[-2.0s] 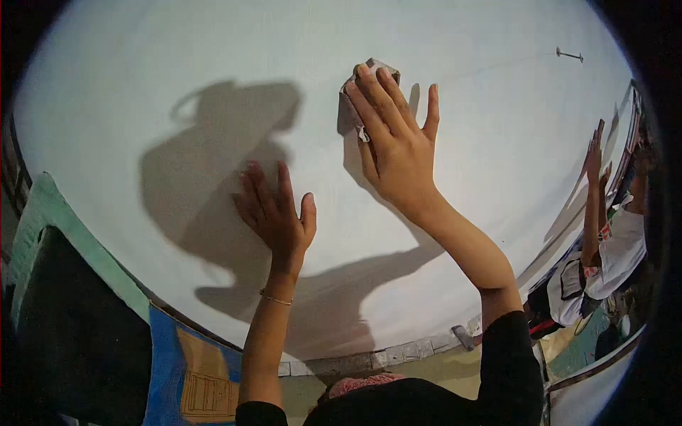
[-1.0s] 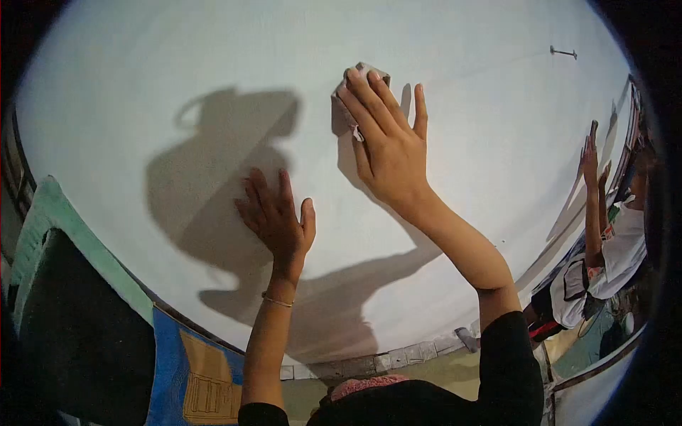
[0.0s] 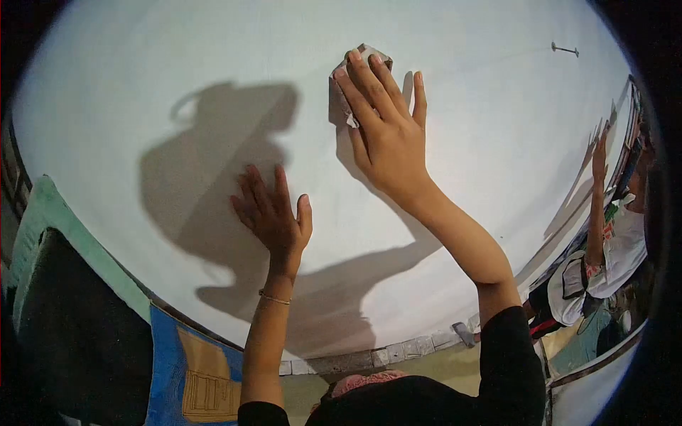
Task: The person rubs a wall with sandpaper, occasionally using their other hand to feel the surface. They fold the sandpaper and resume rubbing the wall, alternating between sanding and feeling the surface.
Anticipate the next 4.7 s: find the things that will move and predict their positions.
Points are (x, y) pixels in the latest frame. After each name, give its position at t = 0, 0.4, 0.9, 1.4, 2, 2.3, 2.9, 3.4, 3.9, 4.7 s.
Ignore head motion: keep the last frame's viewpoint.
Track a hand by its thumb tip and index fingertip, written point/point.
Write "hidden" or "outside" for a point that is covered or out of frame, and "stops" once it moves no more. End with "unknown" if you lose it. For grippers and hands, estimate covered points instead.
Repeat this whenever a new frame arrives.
folded piece of sandpaper: (361, 77) (368, 78) (419, 73) (453, 156) (427, 205) (490, 171) (451, 203) (450, 204) (449, 187) (436, 194)
right hand: (354, 124)/(341, 78) (368, 126)/(343, 76) (407, 111)/(400, 64) (438, 176)/(437, 151) (427, 217)/(426, 196) (471, 186)/(477, 166) (458, 215)/(451, 203) (454, 218)/(447, 205) (445, 205)/(439, 191) (443, 206)/(435, 196)

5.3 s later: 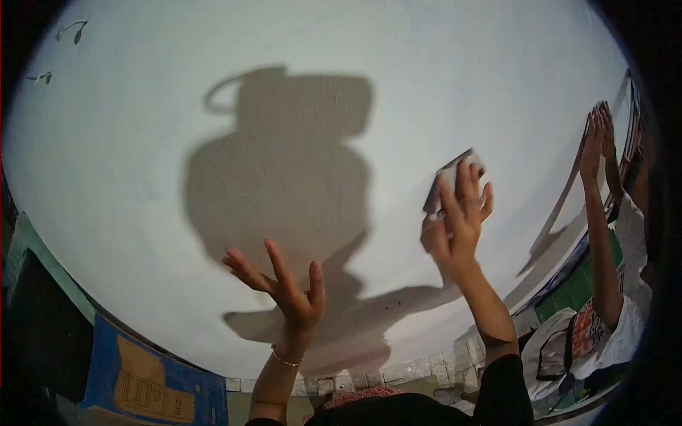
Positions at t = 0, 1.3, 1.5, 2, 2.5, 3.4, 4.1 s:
folded piece of sandpaper: (454, 181) (388, 101) (373, 81) (267, 162) (284, 240) (288, 321) (287, 326)
left hand: (316, 268)/(270, 244) (199, 206)/(155, 177) (201, 207)/(157, 179) (195, 216)/(155, 183) unknown
right hand: (440, 213)/(435, 179) (382, 156)/(364, 115) (363, 145)/(344, 99) (294, 183)/(261, 163) (306, 252)/(276, 234) (309, 318)/(304, 322) (295, 336)/(297, 326)

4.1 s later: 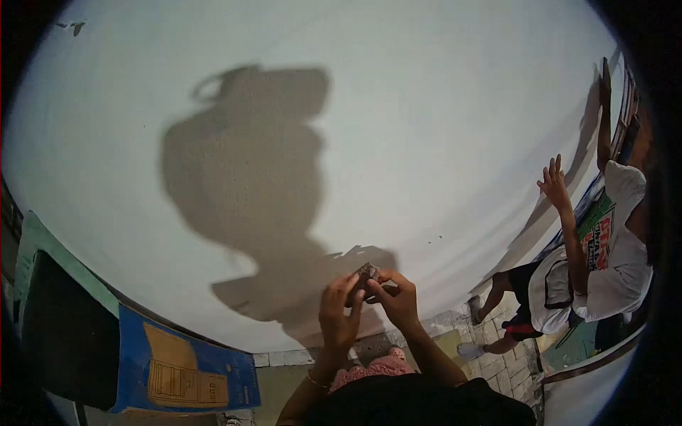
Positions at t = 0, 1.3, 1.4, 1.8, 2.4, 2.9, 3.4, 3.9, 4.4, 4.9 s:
folded piece of sandpaper: (365, 278) (358, 247) (337, 232) (258, 162) (306, 136) (343, 117) (243, 98) (189, 139) (228, 154) (263, 169)
left hand: (361, 290)/(353, 275) (360, 269)/(346, 244) (341, 256)/(334, 231) (286, 177)/(262, 155) (322, 163)/(306, 133) (361, 152)/(342, 114) (308, 127)/(268, 93) (251, 156)/(205, 134) unknown
right hand: (372, 285)/(370, 277) (375, 278)/(369, 267) (379, 278)/(373, 267) (396, 290)/(390, 284) (408, 296)/(403, 292) (409, 292)/(404, 290) (404, 296)/(399, 293) (380, 308)/(375, 305) (380, 313)/(375, 311) (380, 318)/(376, 316)

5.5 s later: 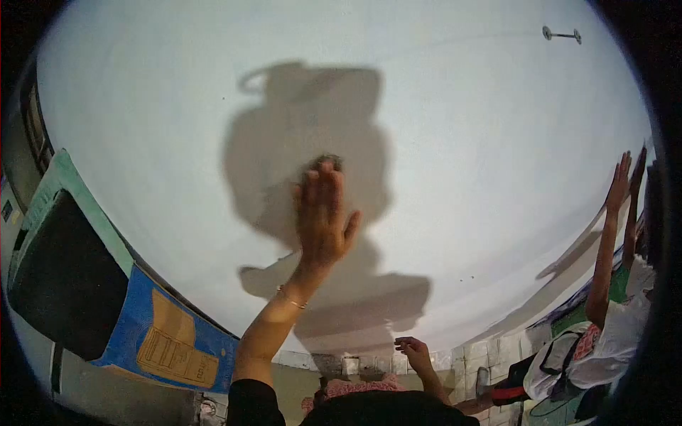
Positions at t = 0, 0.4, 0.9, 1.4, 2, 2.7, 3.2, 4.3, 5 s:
folded piece of sandpaper: (344, 176) (336, 180) (263, 105) (333, 194) (412, 159) (383, 125) (394, 143) (309, 149) (406, 148)
right hand: (402, 343)/(397, 340) (398, 345)/(393, 342) (400, 346)/(396, 343) (400, 348)/(395, 346) (389, 354)/(387, 352) (430, 327)/(438, 317) (411, 216)/(438, 191) (406, 234)/(422, 207) (424, 221)/(441, 191)

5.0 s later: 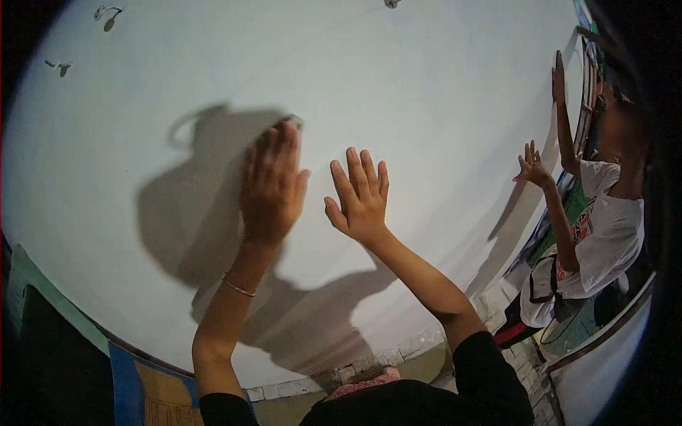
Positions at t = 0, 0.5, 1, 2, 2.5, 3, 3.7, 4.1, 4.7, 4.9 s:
folded piece of sandpaper: (281, 133) (274, 133) (221, 114) (194, 42) (227, 92) (189, 158) (114, 212) (77, 205) (77, 211) (64, 201)
left hand: (303, 171)/(289, 130) (270, 164)/(280, 133) (245, 151)/(245, 121) (217, 67)/(212, 32) (215, 115)/(228, 86) (190, 182)/(190, 156) (139, 221)/(123, 204) (93, 222)/(80, 202) (85, 231)/(74, 215) (77, 223)/(67, 208)
right hand: (330, 197)/(333, 163) (324, 202)/(327, 170) (325, 201)/(328, 170) (328, 200)/(332, 171) (331, 198)/(334, 169) (333, 193)/(336, 163) (314, 208)/(311, 176) (203, 250)/(193, 216) (166, 251)/(162, 225) (167, 251)/(163, 226)

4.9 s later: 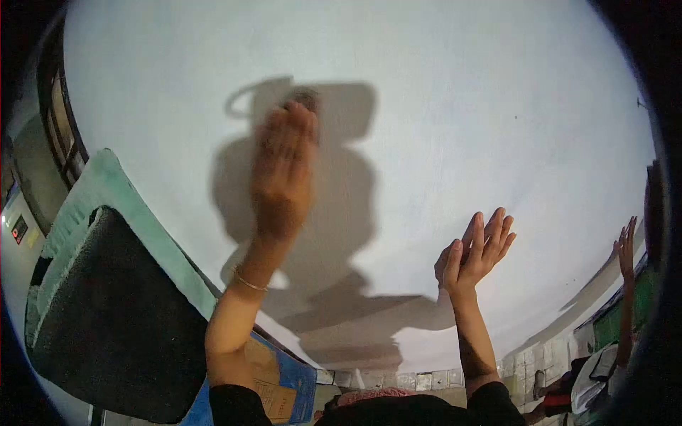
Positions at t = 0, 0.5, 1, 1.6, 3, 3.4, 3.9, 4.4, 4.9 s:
folded piece of sandpaper: (298, 109) (233, 99) (256, 144) (220, 171) (331, 271) (351, 285) (309, 287) (253, 274) (243, 253)
left hand: (307, 154)/(315, 121) (262, 137)/(253, 101) (277, 181)/(270, 151) (242, 197)/(229, 171) (320, 280)/(323, 268) (349, 298)/(350, 285) (345, 298)/(320, 284) (285, 279)/(255, 271) (276, 264)/(246, 250)

